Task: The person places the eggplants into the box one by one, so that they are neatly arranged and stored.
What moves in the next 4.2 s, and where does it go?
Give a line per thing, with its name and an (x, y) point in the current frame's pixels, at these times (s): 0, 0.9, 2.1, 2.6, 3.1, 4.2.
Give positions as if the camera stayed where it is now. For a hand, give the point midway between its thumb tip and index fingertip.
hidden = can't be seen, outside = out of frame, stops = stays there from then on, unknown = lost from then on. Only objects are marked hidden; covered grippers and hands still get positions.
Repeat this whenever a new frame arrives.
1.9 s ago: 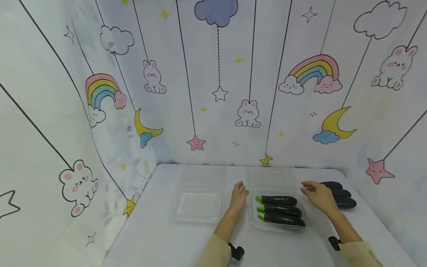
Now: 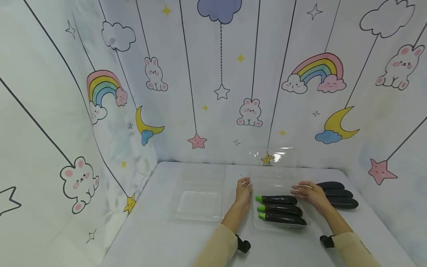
left hand: (252, 185) (252, 187) (251, 189) (250, 189) (251, 199) (254, 222)
right hand: (301, 186) (302, 190) (306, 192) (308, 195) (314, 207) (315, 230)

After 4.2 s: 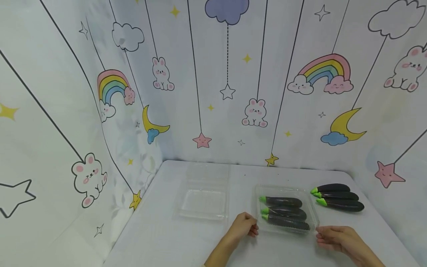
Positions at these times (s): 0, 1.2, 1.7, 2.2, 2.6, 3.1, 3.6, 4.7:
clear plastic clamshell box: (286, 210) (285, 209) (285, 205) (284, 198) (284, 193) stops
dark eggplant with green stem: (287, 222) (286, 220) (286, 215) (286, 208) (286, 203) stops
dark eggplant with green stem: (285, 213) (284, 211) (284, 207) (285, 201) (285, 197) stops
dark eggplant with green stem: (282, 202) (282, 200) (281, 198) (282, 191) (282, 187) stops
left hand: (258, 222) (259, 221) (260, 217) (261, 210) (261, 205) (260, 201) (253, 201) (192, 193)
right hand: (319, 231) (320, 230) (318, 224) (317, 216) (317, 211) (316, 208) (327, 206) (343, 207)

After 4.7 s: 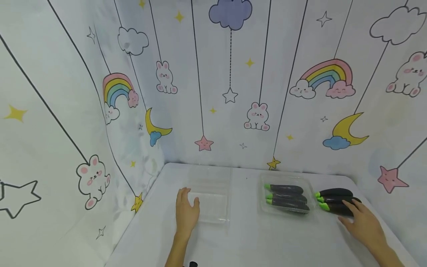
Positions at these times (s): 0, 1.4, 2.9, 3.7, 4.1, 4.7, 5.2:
clear plastic clamshell box: (206, 200) (207, 200) (211, 202) (214, 203) (215, 204) stops
dark eggplant with green stem: (340, 208) (343, 211) (334, 199) (316, 198) (303, 198) (288, 194) (273, 194)
left hand: (194, 195) (179, 200) (184, 203) (187, 203) (189, 203) stops
right hand: (346, 211) (355, 217) (342, 202) (322, 201) (310, 202) (293, 198) (277, 197)

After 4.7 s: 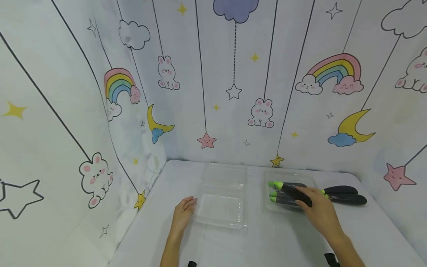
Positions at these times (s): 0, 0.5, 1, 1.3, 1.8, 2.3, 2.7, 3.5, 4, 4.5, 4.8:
dark eggplant with green stem: (294, 193) (278, 193) (264, 192) (257, 189) (246, 186) (237, 187) (231, 188) (224, 192) (225, 195) stops
right hand: (299, 196) (283, 195) (268, 193) (261, 191) (251, 188) (242, 189) (236, 190) (229, 195) stops

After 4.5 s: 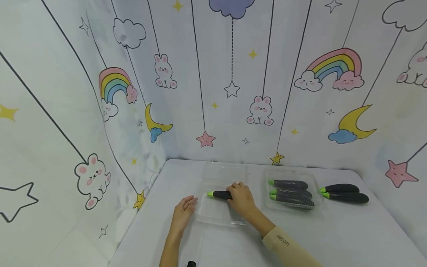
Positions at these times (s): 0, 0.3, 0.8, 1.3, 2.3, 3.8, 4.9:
dark eggplant with green stem: (347, 197) (347, 197) (347, 197) (347, 197) (347, 197) (347, 197) (338, 196)
right hand: (229, 197) (229, 196) (229, 195) (238, 189) (273, 184) (315, 184) (343, 194)

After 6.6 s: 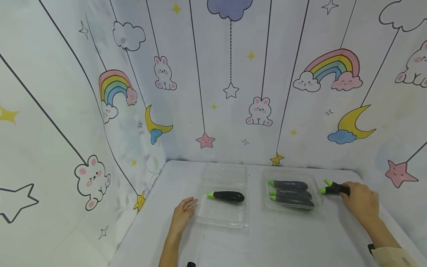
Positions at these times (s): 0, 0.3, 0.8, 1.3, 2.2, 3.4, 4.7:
dark eggplant with green stem: (342, 188) (339, 185) (333, 181) (324, 180) (311, 182) (280, 188) (259, 187)
right hand: (346, 192) (345, 188) (337, 182) (329, 183) (314, 184) (282, 189) (259, 188)

